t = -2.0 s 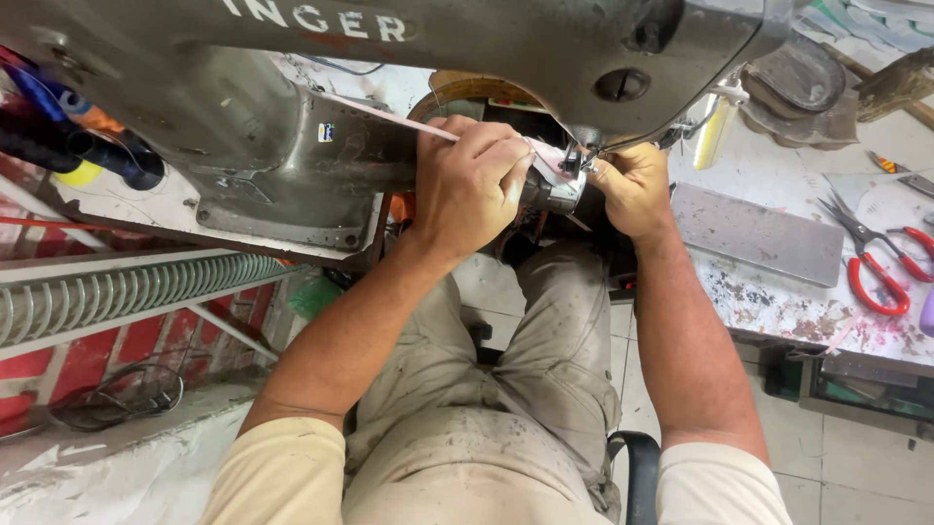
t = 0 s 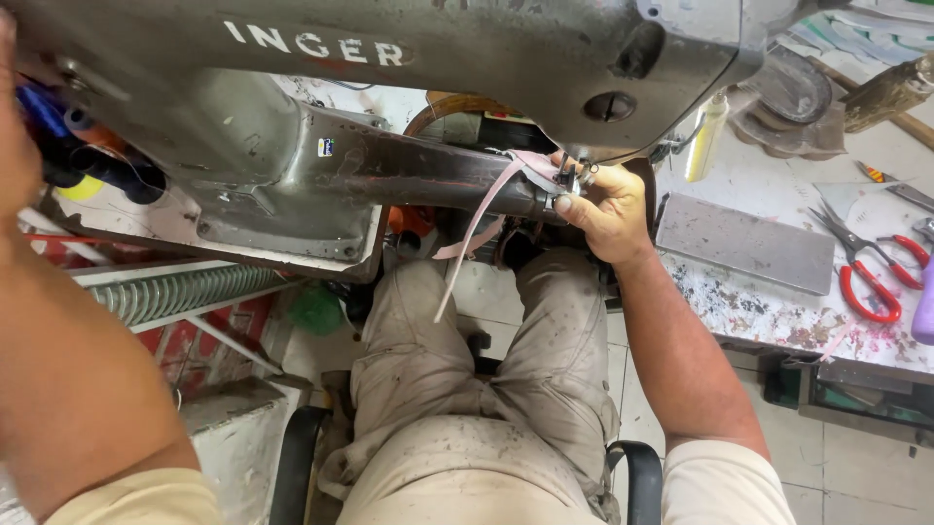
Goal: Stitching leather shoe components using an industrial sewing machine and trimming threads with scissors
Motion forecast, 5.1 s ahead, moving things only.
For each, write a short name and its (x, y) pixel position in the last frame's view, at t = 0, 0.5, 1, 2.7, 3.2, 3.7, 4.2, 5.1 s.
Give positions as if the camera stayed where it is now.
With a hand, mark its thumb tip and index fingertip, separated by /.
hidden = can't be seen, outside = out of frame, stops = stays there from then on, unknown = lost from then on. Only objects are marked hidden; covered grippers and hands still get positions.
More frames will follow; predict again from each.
red-handled scissors: (860, 257) (860, 257) (860, 257) (860, 257) (878, 262) (707, 320) (473, 400) (848, 185)
pink leather shoe upper with strap and buckle: (531, 168) (533, 174) (523, 172) (524, 245) (563, 265) (537, 250) (521, 262) (594, 200)
curved pink leather shoe upper with strap: (473, 242) (473, 242) (473, 242) (517, 338) (433, 400) (435, 405) (417, 407) (564, 359)
right hand: (558, 198)/(558, 159) (556, 207)/(560, 166) (549, 202)/(548, 162) (760, 252)/(767, 243) (893, 257)/(896, 247) unknown

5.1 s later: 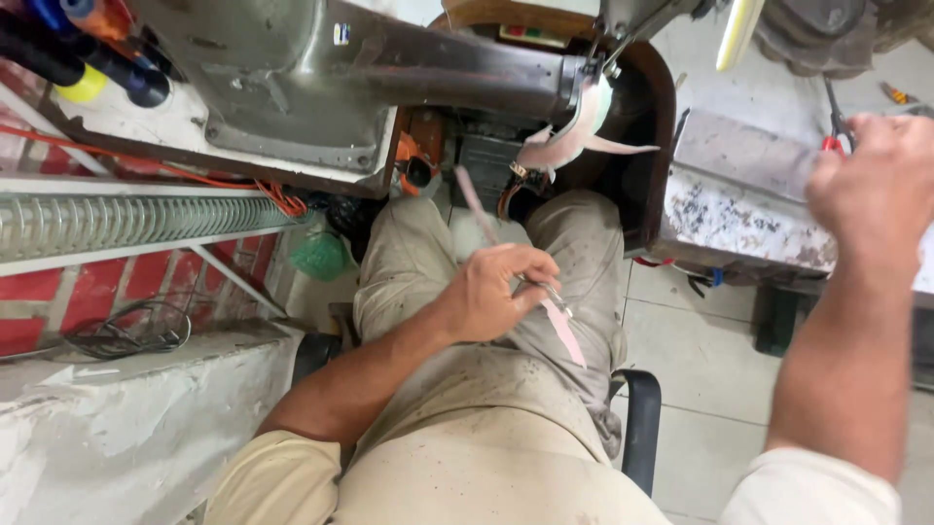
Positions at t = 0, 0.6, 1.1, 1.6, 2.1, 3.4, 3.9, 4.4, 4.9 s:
curved pink leather shoe upper with strap: (543, 296) (867, 240) (869, 169) (862, 151) stops
left hand: (548, 289)/(554, 274) (508, 164)/(539, 166) (546, 134)/(562, 127) (580, 150)/(588, 148) (567, 153)/(579, 149) (572, 149)/(586, 143) (564, 166)/(578, 159) (565, 166)/(578, 155) (566, 159)/(582, 148)
right hand: (806, 156)/(841, 130) (877, 209)/(887, 186) (886, 118)/(927, 120) (642, 150)/(659, 151) (640, 155)/(656, 154) (631, 148)/(646, 145) (596, 119)/(628, 117) (599, 112)/(630, 119) (601, 106)/(622, 115)

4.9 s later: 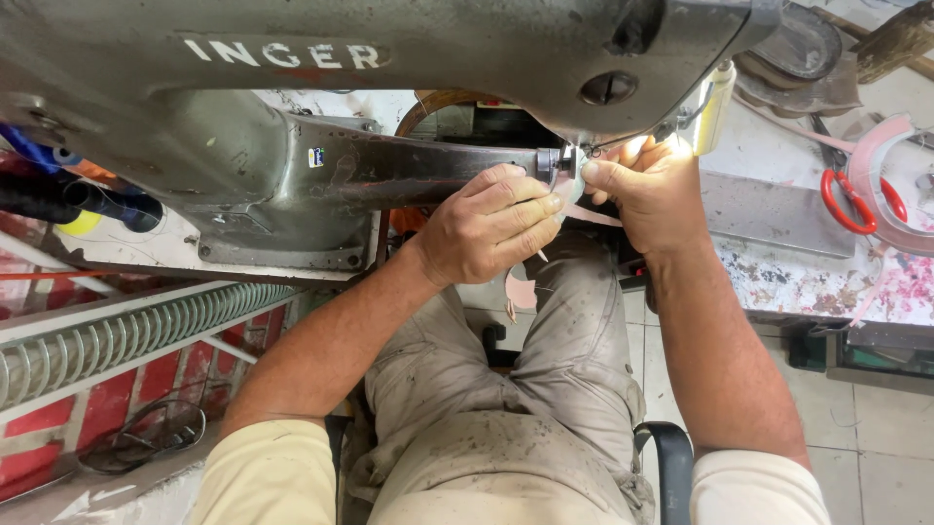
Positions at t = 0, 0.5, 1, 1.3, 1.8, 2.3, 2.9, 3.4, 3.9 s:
left hand: (551, 235)/(566, 221) (554, 228)/(567, 214) (558, 220)/(571, 205) (558, 212)/(568, 202) (560, 204)/(571, 197) (559, 201)/(567, 194) (564, 212)/(565, 196) stops
right hand: (584, 166)/(607, 172) (589, 160)/(605, 149) (584, 148)/(594, 135) (589, 151)/(602, 136) (587, 146)/(598, 134) (583, 142)/(591, 140) (584, 145)/(590, 151) (582, 169)/(586, 157) (582, 161)/(588, 151)

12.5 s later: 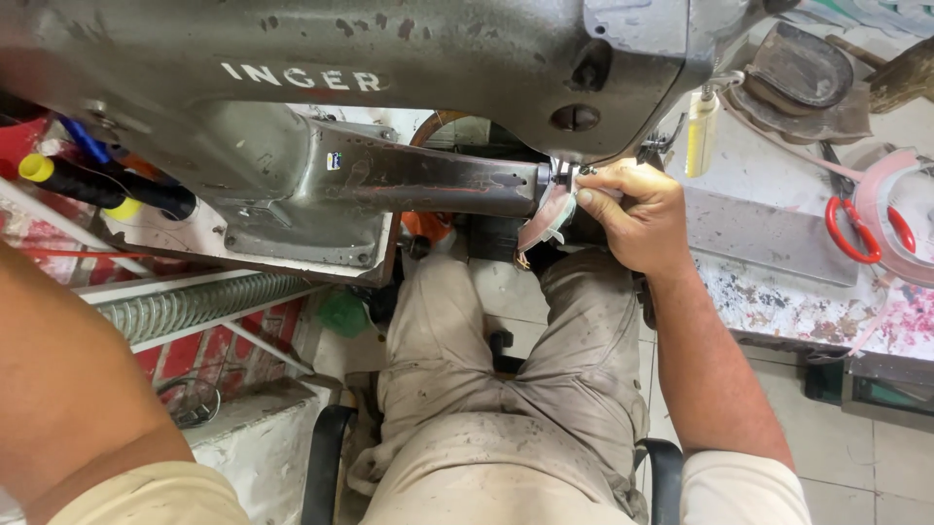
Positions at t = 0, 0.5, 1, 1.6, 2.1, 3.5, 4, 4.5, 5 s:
pink leather shoe upper with strap and buckle: (550, 210) (551, 212) (557, 207) (559, 209) (564, 193) stops
right hand: (580, 192)/(580, 182) (577, 196)/(578, 183) (580, 191)/(584, 176) (595, 183)/(595, 176) (589, 179)/(597, 175) (589, 162)/(600, 162) (586, 158)/(597, 162) (583, 152)/(593, 160) (572, 147)/(576, 139)

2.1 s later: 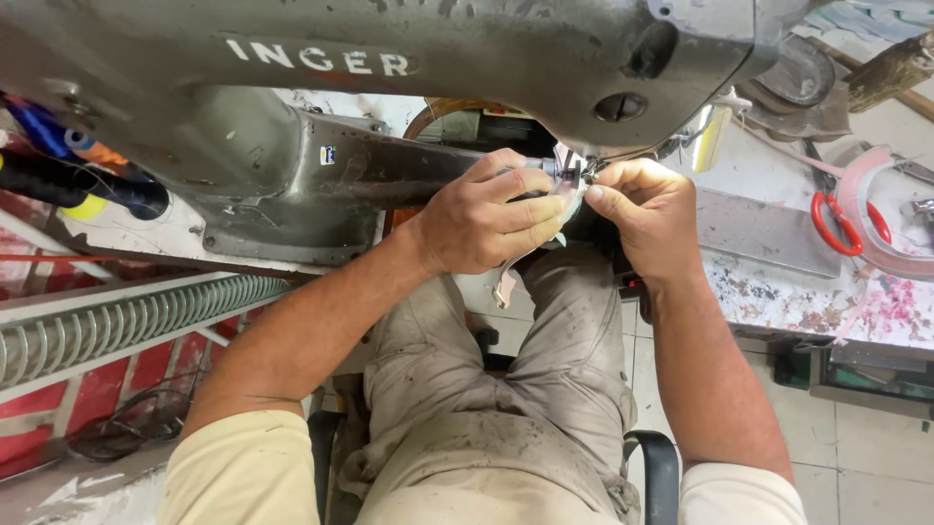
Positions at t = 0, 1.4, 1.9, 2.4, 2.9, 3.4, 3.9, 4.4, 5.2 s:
left hand: (561, 227)/(565, 222) (560, 229)/(571, 215) (562, 229)/(571, 217) (561, 228)/(567, 218) (564, 228)/(568, 217) (554, 224)/(565, 212) (557, 245)/(563, 216) (564, 247)/(563, 214) (554, 248)/(564, 234)
right hand: (588, 186)/(596, 181) (587, 168)/(599, 168) (585, 164)/(595, 168) (583, 158)/(592, 167) (573, 153)/(577, 145) (584, 202)/(586, 210) (580, 227)/(580, 236) (577, 260)/(587, 246) (579, 158)/(594, 144)

